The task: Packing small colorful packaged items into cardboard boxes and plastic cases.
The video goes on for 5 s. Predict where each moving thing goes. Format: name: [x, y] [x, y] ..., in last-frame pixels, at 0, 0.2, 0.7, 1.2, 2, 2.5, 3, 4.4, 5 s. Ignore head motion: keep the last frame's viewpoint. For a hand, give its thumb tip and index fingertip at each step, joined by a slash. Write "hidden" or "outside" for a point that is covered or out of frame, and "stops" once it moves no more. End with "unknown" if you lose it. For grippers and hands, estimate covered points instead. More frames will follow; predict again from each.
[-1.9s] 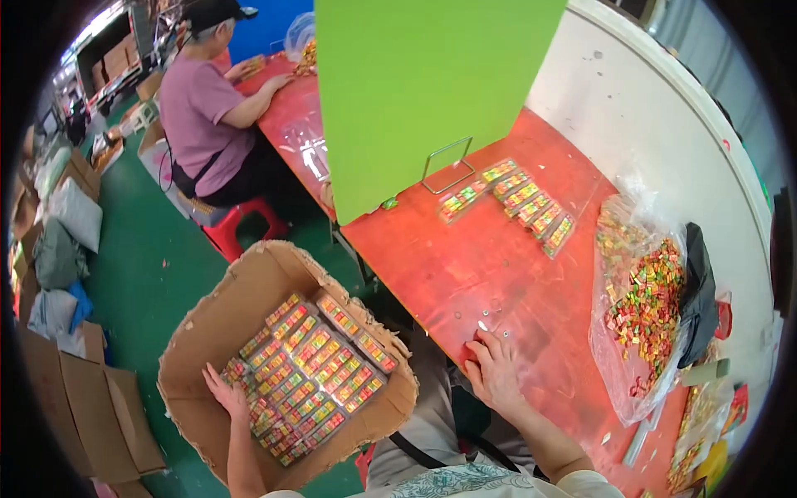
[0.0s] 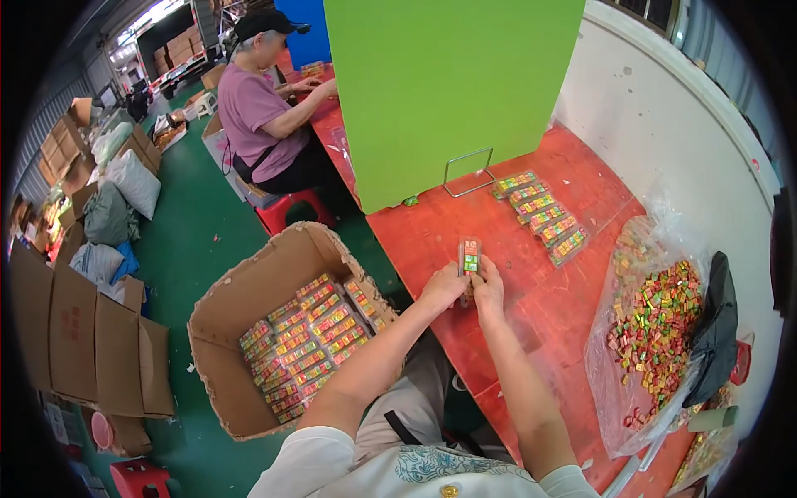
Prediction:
clear plastic candy case stack: [470, 264] [466, 295] [451, 344] [431, 397] [298, 371] [288, 409] [295, 412] [289, 405] [289, 405]
left hand: [469, 273]/[460, 277] [465, 306]/[452, 308] [448, 337]/[441, 326] [438, 394]/[440, 374] [312, 379]/[321, 351] [288, 416]/[299, 405] [298, 421]/[307, 409] [283, 379]/[271, 362] [289, 372]/[280, 361]
right hand: [473, 271]/[482, 253] [469, 304]/[480, 285] unknown

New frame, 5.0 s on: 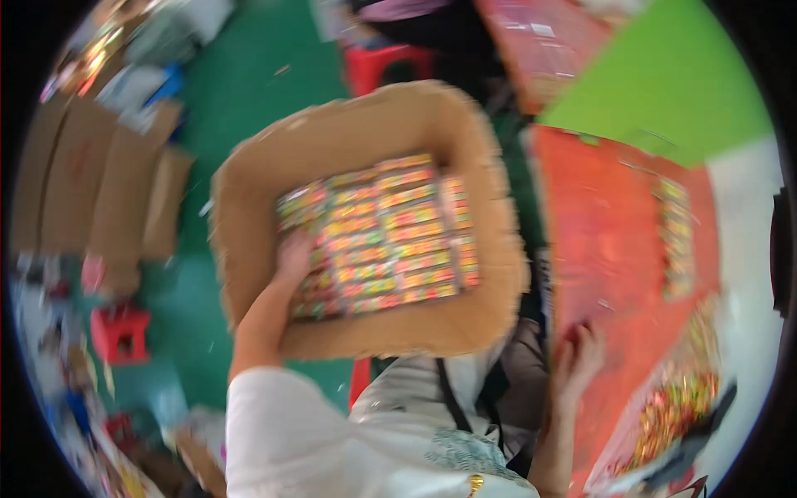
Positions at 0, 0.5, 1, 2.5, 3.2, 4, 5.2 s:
clear plastic candy case stack: [677, 288] [677, 288] [657, 274] [583, 369] [497, 411] [311, 268] [307, 295]
left hand: [316, 260]/[310, 244] [304, 218]/[299, 193] [518, 350]/[536, 325] [547, 381]/[559, 345] [491, 425]/[504, 401] [312, 275]/[328, 257] [306, 292]/[308, 290]
right hand: [570, 342]/[581, 327] [569, 339]/[584, 324] [676, 270]/[683, 274] [594, 351]/[607, 334] [527, 385]/[530, 370] [580, 336]/[591, 320] [579, 339]/[588, 323]

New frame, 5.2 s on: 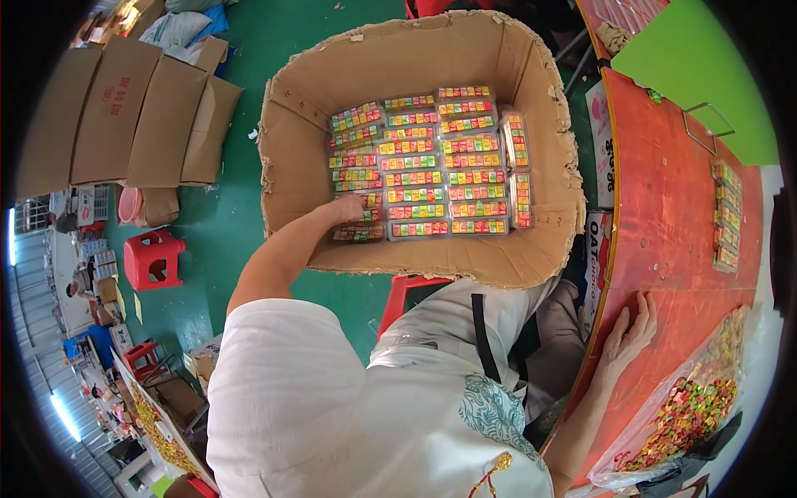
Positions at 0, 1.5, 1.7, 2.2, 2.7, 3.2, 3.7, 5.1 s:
clear plastic candy case stack: [726, 260] [726, 260] [726, 260] [726, 260] [726, 260] [710, 245] [702, 247] [588, 302]
left hand: [358, 212]/[360, 211] [354, 208]/[358, 201] [350, 209]/[355, 201] [372, 183]/[375, 167] [593, 223]/[612, 208] [696, 276]/[690, 243] [693, 270]/[688, 240] [576, 298]/[579, 287]

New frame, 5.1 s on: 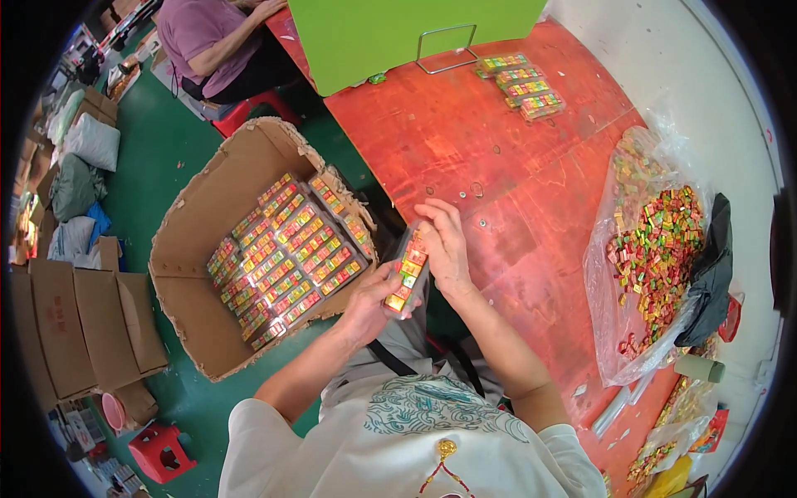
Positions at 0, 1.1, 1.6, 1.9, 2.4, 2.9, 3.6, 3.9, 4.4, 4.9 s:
clear plastic candy case stack: [408, 270] [248, 309] [236, 232] [251, 238] [253, 236] [257, 237] [256, 236] [258, 235] [253, 240] [253, 240]
left hand: [398, 275]/[410, 264] [272, 281]/[286, 258] [244, 240]/[240, 230] [260, 250]/[257, 237] [264, 242]/[261, 231] [270, 247]/[272, 234] [274, 237]/[273, 224] stops
right hand: [423, 227]/[420, 206] [429, 243]/[428, 217] [445, 235]/[444, 213] stops

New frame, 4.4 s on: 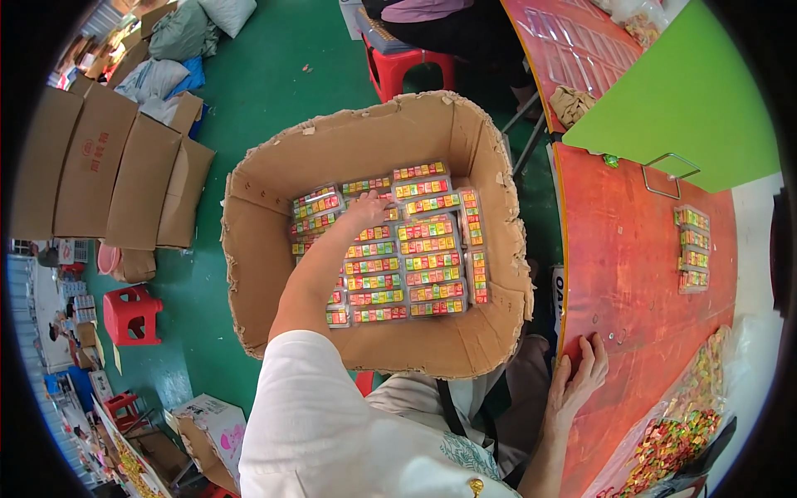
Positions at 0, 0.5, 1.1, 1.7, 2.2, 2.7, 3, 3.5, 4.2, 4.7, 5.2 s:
clear plastic candy case stack: [694, 280] [694, 280] [694, 280] [676, 267] [657, 286] [574, 339] [559, 353] [557, 359] [504, 395] [479, 370] [364, 198]
left hand: [382, 214]/[389, 202] [383, 211]/[386, 203] [343, 217]/[344, 195] [442, 276]/[453, 237] [557, 310]/[574, 272] [554, 340]/[548, 307] [548, 362]/[553, 333] [545, 369]/[551, 324] [502, 401]/[498, 354] [485, 370]/[493, 332] [363, 202]/[365, 184]
right hand: [570, 359]/[586, 339] [569, 359]/[585, 340] [560, 343]/[574, 326] [694, 262]/[702, 268] [669, 275]/[685, 271] [583, 303]/[603, 282] [574, 320]/[593, 295] [573, 325]/[594, 306] [521, 364]/[538, 338] [504, 343]/[521, 310] [577, 309]/[597, 284]

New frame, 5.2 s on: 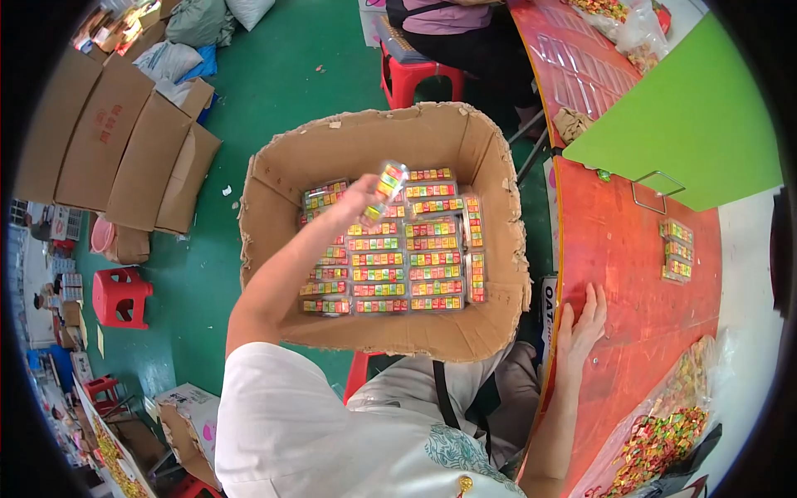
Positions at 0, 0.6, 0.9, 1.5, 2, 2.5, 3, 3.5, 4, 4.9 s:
clear plastic candy case stack: [676, 270] [676, 270] [676, 270] [676, 270] [676, 270] [676, 270] [676, 270] [676, 270] [654, 263] [548, 312]
left hand: [382, 197]/[385, 180] [377, 190]/[377, 175] [369, 195]/[376, 179] [377, 203]/[388, 189] [375, 204]/[386, 190] [379, 196]/[384, 188] [397, 201]/[405, 183] [401, 207]/[409, 182] [528, 265]/[542, 234] [542, 322]/[547, 302]

